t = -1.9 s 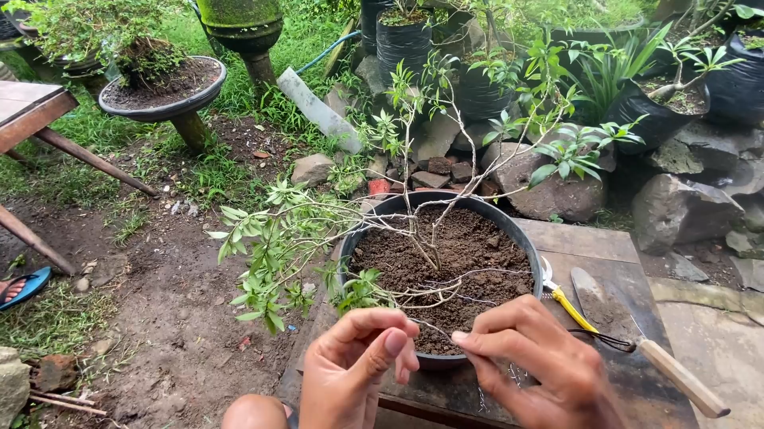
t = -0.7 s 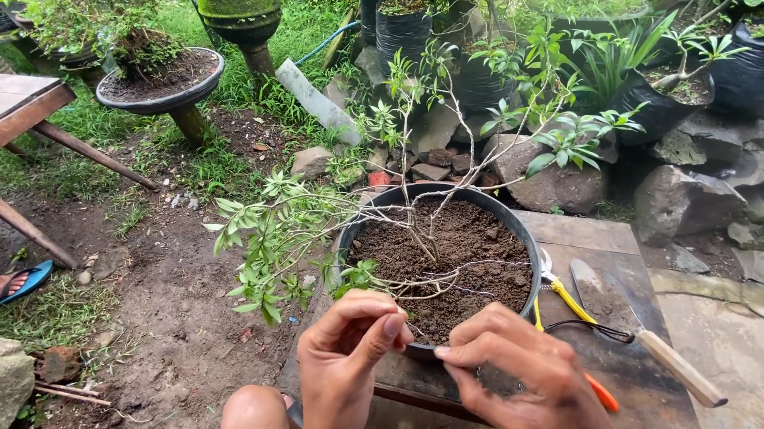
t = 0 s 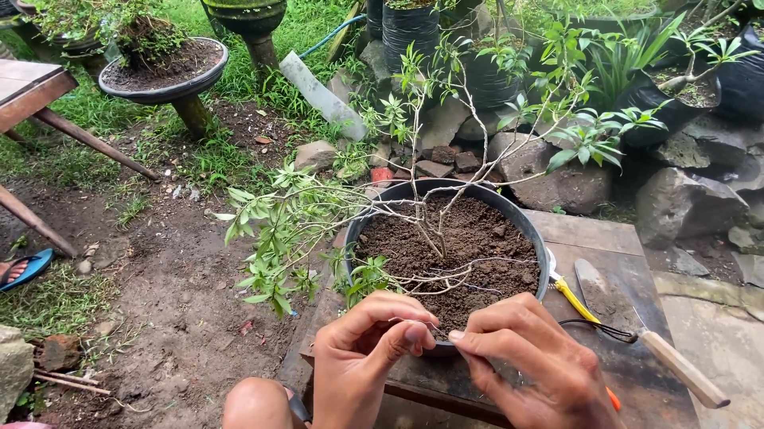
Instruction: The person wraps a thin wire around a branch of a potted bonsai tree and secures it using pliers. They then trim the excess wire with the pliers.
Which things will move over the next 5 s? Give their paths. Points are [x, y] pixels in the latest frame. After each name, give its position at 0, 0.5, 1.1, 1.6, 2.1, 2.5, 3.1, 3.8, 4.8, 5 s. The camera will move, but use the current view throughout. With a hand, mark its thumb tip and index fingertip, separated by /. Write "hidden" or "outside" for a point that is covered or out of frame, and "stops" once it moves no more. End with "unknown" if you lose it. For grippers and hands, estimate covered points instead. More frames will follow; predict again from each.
thin silver wire: [443, 334] [441, 339] [451, 333] [450, 328] [448, 332] [445, 325] [445, 328] [448, 341] [437, 341] [423, 346]
left hand: [418, 328]/[426, 325] [417, 323]/[428, 339] [442, 333]/[438, 328] [448, 333]/[439, 324] [435, 327]/[439, 332] [435, 327]/[435, 328] [450, 331]/[443, 324] [442, 332]/[441, 334] [447, 335]/[439, 329] [437, 333]/[431, 334]
right hand: [460, 353]/[457, 344] [463, 351]/[456, 342] [467, 346]/[460, 325] [461, 345]/[459, 329] [471, 346]/[458, 330] [470, 343]/[457, 329] [462, 348]/[460, 338] [453, 353]/[446, 339] [443, 339]/[445, 328] [440, 345]/[433, 325]

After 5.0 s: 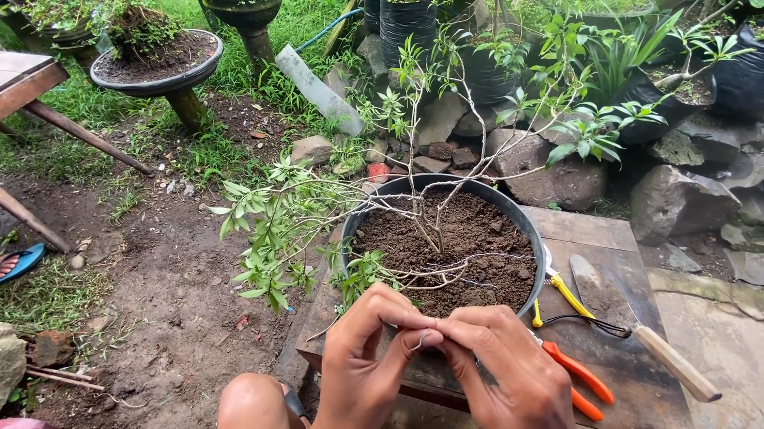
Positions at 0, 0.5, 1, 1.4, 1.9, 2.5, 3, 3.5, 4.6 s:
thin silver wire: [421, 341] [443, 363] [467, 384] [430, 364] [417, 365] [400, 344] [414, 335] [409, 328] [414, 332]
left hand: [436, 329]/[430, 329] [445, 342]/[438, 347] [464, 360]/[456, 367] [440, 350]/[438, 351] [438, 355]/[426, 358] [417, 334]/[407, 345] [413, 329]/[406, 344] [414, 321]/[407, 334] [440, 333]/[428, 332]
right hand: [438, 340]/[431, 320] [441, 343]/[422, 336] [456, 336]/[432, 340] [452, 363]/[433, 354] [448, 375]/[422, 365] [438, 352]/[415, 334] [432, 368]/[416, 347] [451, 356]/[425, 352] [452, 335]/[437, 329]

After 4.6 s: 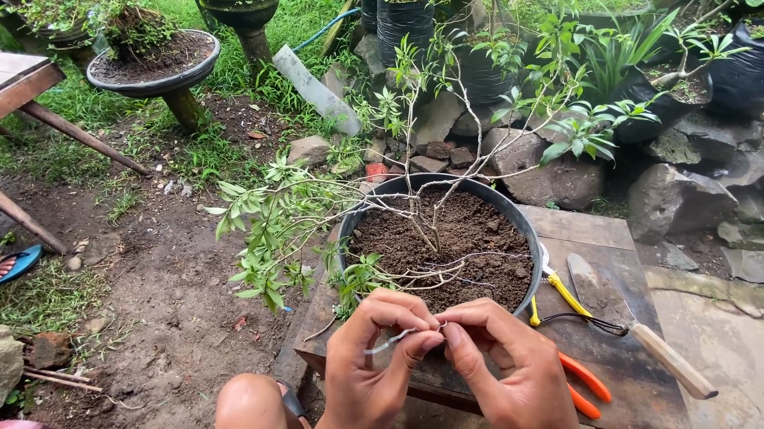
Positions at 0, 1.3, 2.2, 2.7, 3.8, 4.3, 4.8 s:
thin silver wire: [409, 331] [426, 345] [414, 354] [421, 368] [405, 344] [424, 335] [431, 315]
orange-handled pliers: [575, 379] [575, 379] [575, 379] [575, 379] [575, 379] [575, 379] [555, 361]
left hand: [435, 332]/[423, 331] [419, 330]/[400, 347] [395, 324]/[381, 356] [406, 335]/[390, 365] [430, 345]/[414, 351] [445, 337]/[434, 344] [453, 323]/[442, 322]
right hand: [448, 334]/[433, 329] [442, 357]/[435, 353] [394, 363]/[437, 358] [430, 380]/[447, 370] [451, 338]/[447, 332] [545, 294]/[546, 309] [543, 377]/[553, 361]

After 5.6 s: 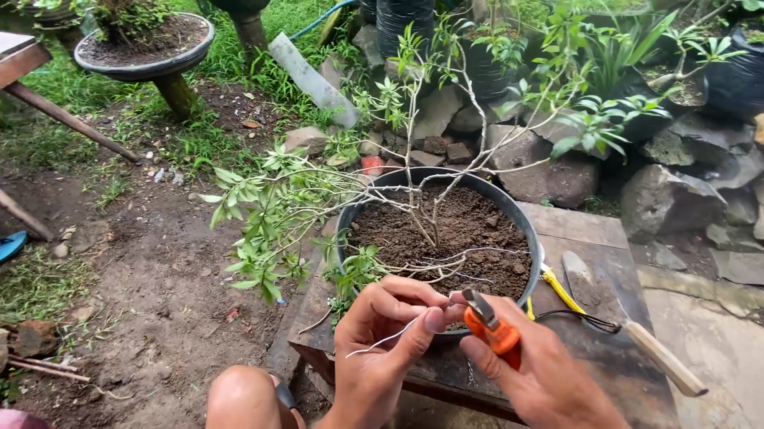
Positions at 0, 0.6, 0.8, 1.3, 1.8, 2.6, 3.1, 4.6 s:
orange-handled pliers: [491, 328] [475, 325] [470, 331] [473, 325] [477, 322] [473, 327] [483, 346] [472, 350]
right hand: [467, 344]/[451, 302] [449, 341]/[441, 319] [445, 347]/[439, 296] [453, 336]/[470, 275] [456, 328]/[489, 267] [454, 340]/[474, 288] [457, 377]/[457, 324] [453, 379]/[442, 361]

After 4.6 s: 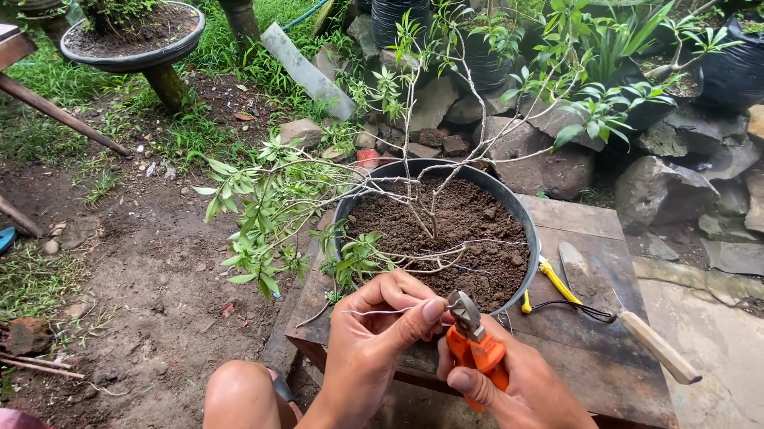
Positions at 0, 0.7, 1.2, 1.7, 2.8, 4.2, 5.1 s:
thin silver wire: [403, 310] [405, 331] [400, 316] [398, 312] [398, 312] [400, 320] [395, 318]
orange-handled pliers: [475, 346] [478, 338] [472, 338] [476, 326] [483, 331] [488, 329] [480, 330]
left hand: [438, 309]/[414, 322] [439, 316]/[425, 330] [433, 315]/[415, 334] [429, 317]/[409, 329] [433, 319]/[410, 339] [437, 324]/[404, 339] [431, 319]/[404, 342]
right hand: [453, 374]/[442, 356] [444, 351]/[461, 295] [443, 356]/[446, 291] [448, 340]/[473, 271] [455, 334]/[465, 292] [465, 315]/[484, 285] [449, 335]/[464, 283]

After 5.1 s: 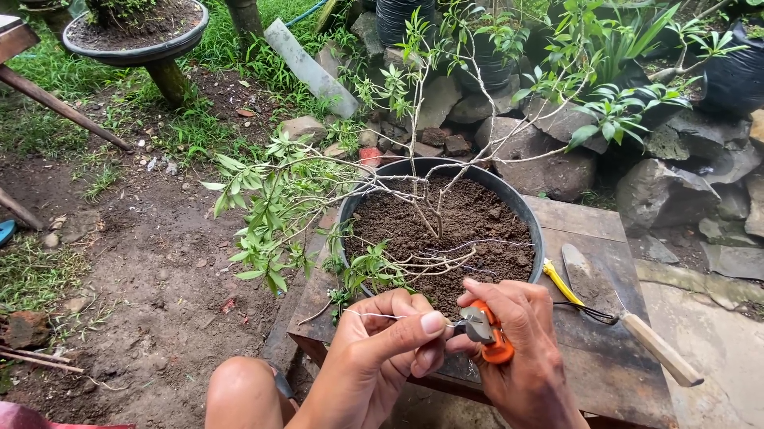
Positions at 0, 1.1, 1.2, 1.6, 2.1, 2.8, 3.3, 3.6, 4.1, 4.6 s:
thin silver wire: [403, 318] [405, 320] [405, 320] [408, 327] [407, 325] [404, 331] [424, 351] [428, 357] [427, 365] [460, 311]
orange-handled pliers: [487, 331] [489, 333] [490, 334] [497, 338] [493, 337] [484, 341] [485, 344] [486, 348] [484, 346] [496, 339]
left hand: [439, 320]/[412, 342] [440, 322]/[410, 344] [440, 322]/[410, 344] [444, 329]/[412, 348] [449, 325]/[424, 344] [442, 320]/[421, 338] [453, 326]/[431, 347] [453, 342]/[441, 348] [449, 349]/[440, 347] [463, 336]/[453, 335]
right hand: [455, 336]/[471, 284] [454, 345]/[474, 292] [455, 345]/[474, 292] [474, 330]/[492, 297] [471, 338]/[484, 298] [449, 360]/[463, 302] [454, 370]/[458, 325] [455, 379]/[457, 355] [456, 371]/[458, 330] [460, 348]/[491, 302]

